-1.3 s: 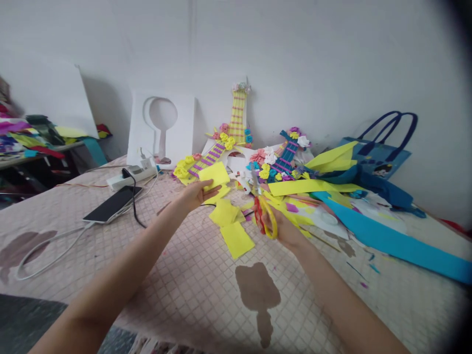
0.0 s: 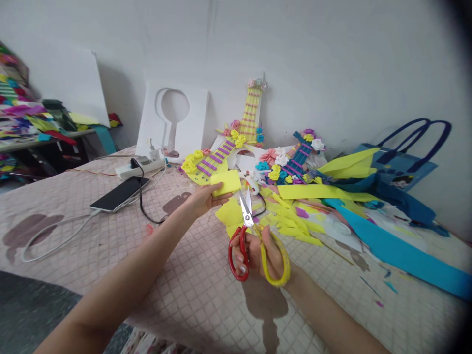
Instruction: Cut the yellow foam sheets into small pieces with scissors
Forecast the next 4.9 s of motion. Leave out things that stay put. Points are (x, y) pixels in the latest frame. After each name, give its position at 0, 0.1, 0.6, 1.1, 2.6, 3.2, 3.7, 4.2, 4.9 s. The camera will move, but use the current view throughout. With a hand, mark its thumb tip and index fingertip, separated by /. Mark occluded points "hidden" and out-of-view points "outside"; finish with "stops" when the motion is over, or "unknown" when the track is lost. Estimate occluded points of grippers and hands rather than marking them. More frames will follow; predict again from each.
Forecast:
scissors with red and yellow handles: (251, 237) (252, 237) (254, 235) (255, 233) (257, 235) (259, 233) (259, 233) (261, 230) (263, 229)
yellow foam sheet: (226, 182) (227, 182) (232, 187) (232, 186) (232, 186) (234, 189) (237, 193) (236, 193) (238, 196)
left hand: (224, 185)/(225, 183) (224, 186)/(225, 184) (231, 193)/(232, 191) (231, 194)/(233, 192) (230, 194)/(232, 193) (231, 195)/(235, 195) (234, 199)/(237, 198) (234, 198)/(237, 197) (237, 203)/(240, 201)
right hand: (267, 225)/(238, 244) (267, 225)/(238, 244) (268, 223)/(237, 242) (270, 221)/(240, 241) (270, 221)/(246, 244) (271, 220)/(250, 242) (273, 219)/(249, 242) (273, 219)/(252, 240) (274, 217)/(254, 239)

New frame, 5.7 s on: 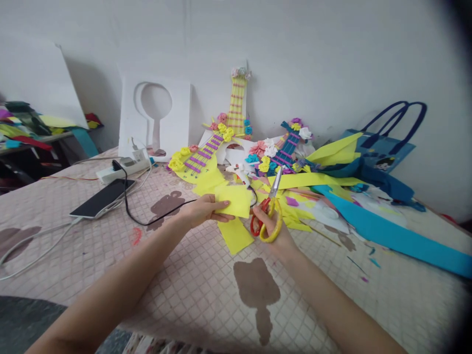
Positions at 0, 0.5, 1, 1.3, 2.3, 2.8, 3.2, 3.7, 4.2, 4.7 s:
scissors with red and yellow handles: (268, 208) (294, 199) (290, 200) (290, 201) (290, 200) (288, 202) (272, 209) (272, 206) (272, 206) (277, 207)
yellow foam sheet: (234, 201) (261, 194) (258, 197) (258, 197) (258, 197) (255, 200) (240, 207) (243, 220) (242, 223) (247, 213)
small yellow foam piece: hidden (215, 182) (231, 217) (229, 214) (225, 204) (223, 208) (220, 202) stops
left hand: (231, 206)/(235, 207) (216, 190)/(216, 192) (227, 220)/(215, 216) (228, 216)/(217, 217) (221, 200)/(215, 201) (226, 191)/(224, 191) (246, 209)/(246, 206) (244, 223)/(245, 221) (243, 214)/(236, 221) (241, 218)/(239, 214)
right hand: (255, 207)/(258, 214) (273, 199)/(282, 201) (271, 201)/(280, 202) (270, 201)/(279, 203) (270, 201)/(280, 204) (267, 203)/(276, 204) (253, 211)/(260, 214) (254, 211)/(260, 210) (255, 211)/(261, 210) (258, 208)/(265, 210)

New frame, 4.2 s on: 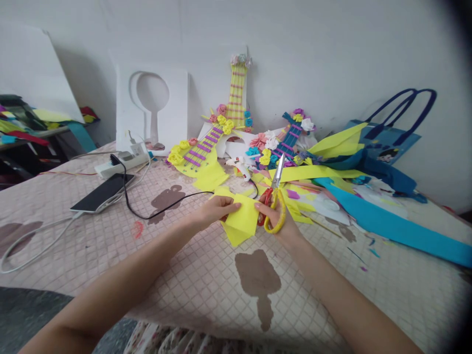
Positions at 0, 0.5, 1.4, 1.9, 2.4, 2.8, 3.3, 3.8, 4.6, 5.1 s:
scissors with red and yellow handles: (273, 199) (278, 199) (275, 200) (273, 202) (266, 206) (246, 222) stops
yellow foam sheet: (243, 215) (247, 206) (243, 202) (242, 202) (227, 182) (216, 175) (216, 175) (217, 174) (217, 175) (221, 176)
left hand: (244, 206)/(237, 214) (242, 211)/(240, 207) (241, 202)/(238, 200) (237, 195)/(236, 199) (227, 188)/(225, 187) (217, 180)/(214, 180) (216, 178)/(214, 178) (216, 178)/(214, 178) (217, 179)/(215, 178) (220, 183)/(220, 181)
right hand: (256, 203)/(262, 203) (259, 200)/(266, 202) (257, 203)/(264, 204) (255, 204)/(261, 205) (267, 199)/(251, 210) (256, 209)/(234, 232) (255, 209)/(234, 233) (255, 209)/(235, 233) (252, 211)/(231, 234) (255, 207)/(235, 228)

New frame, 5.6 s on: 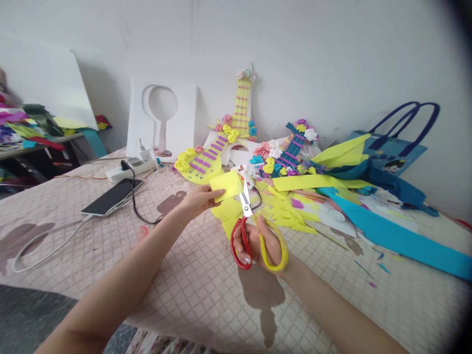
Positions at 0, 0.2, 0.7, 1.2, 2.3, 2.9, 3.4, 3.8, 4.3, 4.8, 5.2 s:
scissors with red and yellow handles: (252, 228) (252, 228) (252, 229) (252, 229) (253, 228) (254, 226) (268, 215) (274, 211) (284, 204) (277, 209) (274, 210)
yellow foam sheet: (226, 185) (226, 185) (225, 184) (226, 186) (229, 192) (229, 194) (232, 198) (245, 207) (256, 206) (243, 209) (244, 227)
small yellow foam piece: hidden hidden hidden hidden hidden hidden hidden (225, 199) (217, 182) stops
left hand: (226, 193)/(227, 190) (225, 193)/(227, 190) (225, 192)/(226, 190) (225, 195)/(228, 192) (228, 199)/(230, 197) (228, 202)/(228, 200) (229, 204)/(228, 205) (231, 203)/(231, 205) (224, 199)/(218, 189) (239, 202)/(239, 208) (243, 218)/(238, 220)
right hand: (259, 215)/(240, 237) (259, 215)/(240, 237) (260, 214)/(245, 238) (259, 214)/(242, 238) (261, 214)/(242, 237) (262, 214)/(246, 237) (264, 210)/(256, 224) (257, 214)/(265, 215) (267, 208)/(273, 209) (258, 212)/(264, 212) (261, 210)/(260, 216)

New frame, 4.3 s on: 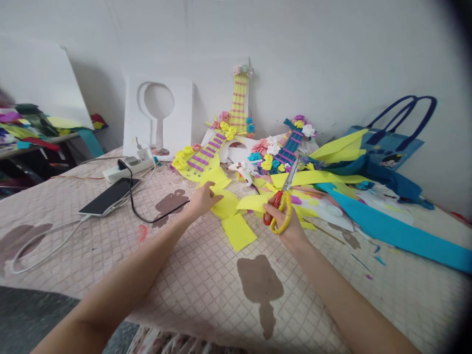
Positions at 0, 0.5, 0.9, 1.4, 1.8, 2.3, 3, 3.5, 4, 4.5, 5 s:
scissors with red and yellow handles: (282, 200) (275, 205) (272, 206) (270, 207) (268, 208) (274, 206) (271, 206) (278, 204) (281, 204) (274, 207) (251, 225)
yellow foam sheet: (254, 203) (241, 206) (243, 224) (245, 218) (244, 222) (247, 213) (245, 217) (250, 209) (252, 207) (236, 192) (221, 178)
left hand: (223, 197)/(216, 187) (237, 199)/(237, 205) (241, 214)/(237, 217) (239, 210)/(237, 213) (239, 215)/(236, 215) (243, 211)/(243, 206) (241, 209)/(243, 208) (238, 211)/(244, 202) (241, 207)/(246, 207) (232, 197)/(232, 195) (217, 183)/(216, 182)
right hand: (265, 204)/(271, 205) (256, 209)/(262, 208) (259, 206)/(258, 213) (253, 214)/(259, 210) (252, 213)/(256, 213) (255, 210)/(262, 209) (254, 213)/(260, 211) (259, 208)/(266, 207) (261, 206)/(269, 207) (267, 202)/(260, 211) (258, 212)/(239, 234)

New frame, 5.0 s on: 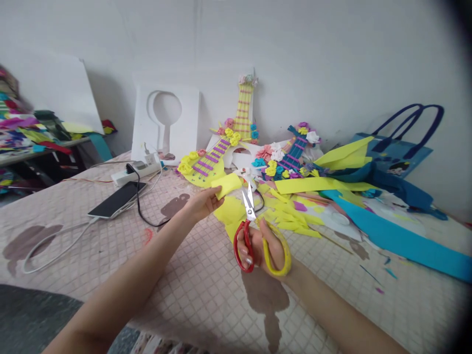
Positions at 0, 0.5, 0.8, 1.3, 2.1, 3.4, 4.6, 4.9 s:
yellow foam sheet: (226, 184) (227, 184) (230, 185) (231, 187) (229, 186) (232, 190) (234, 195) (234, 195)
left hand: (222, 189)/(221, 187) (222, 188)/(220, 186) (225, 191)/(226, 189) (226, 193)/(228, 191) (225, 192)/(227, 191) (227, 196)/(230, 194) (228, 199)/(231, 198) (228, 200)/(230, 200)

